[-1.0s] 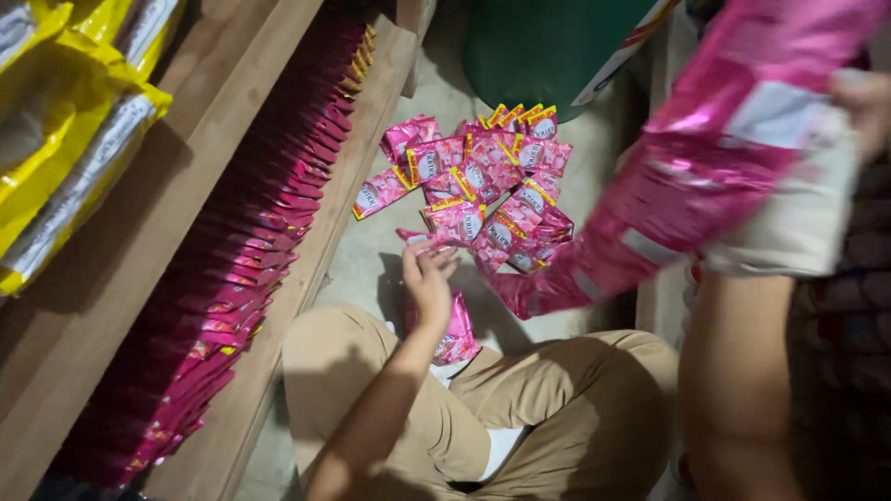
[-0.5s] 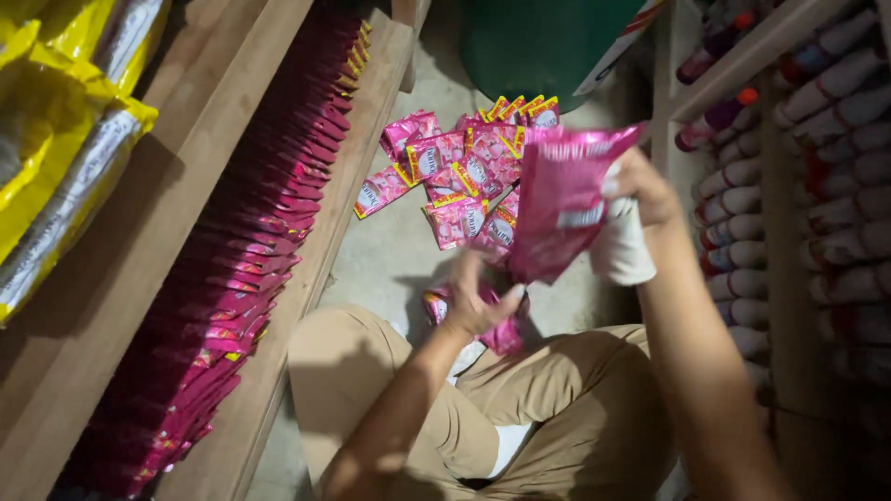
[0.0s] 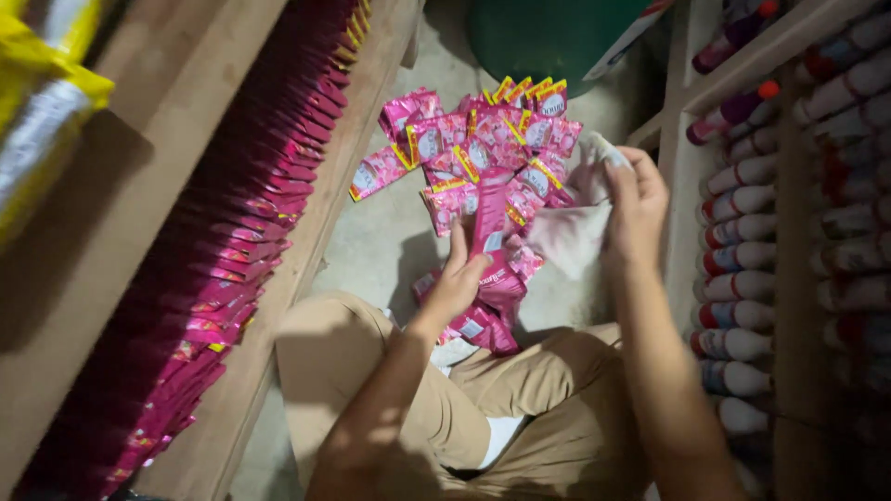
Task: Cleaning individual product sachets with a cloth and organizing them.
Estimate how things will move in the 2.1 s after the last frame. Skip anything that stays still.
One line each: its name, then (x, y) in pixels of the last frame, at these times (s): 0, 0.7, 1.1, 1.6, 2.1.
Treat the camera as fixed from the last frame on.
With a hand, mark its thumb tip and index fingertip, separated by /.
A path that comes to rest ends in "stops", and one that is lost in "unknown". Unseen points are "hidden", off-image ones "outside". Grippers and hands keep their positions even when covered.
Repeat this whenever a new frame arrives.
strip of pink sachets: (491, 250) (495, 290) (500, 275) (485, 260) (485, 236)
white cloth: (575, 223) (509, 214) (534, 220) (505, 236) (494, 255)
left hand: (489, 257)/(480, 224) (487, 280)/(492, 235) (498, 258)/(509, 232) (466, 228)/(505, 230) (459, 224)/(503, 224)
right hand: (591, 177)/(587, 166) (505, 246)/(502, 221) (522, 229)/(523, 206) (500, 263)/(502, 245) (500, 286)/(493, 268)

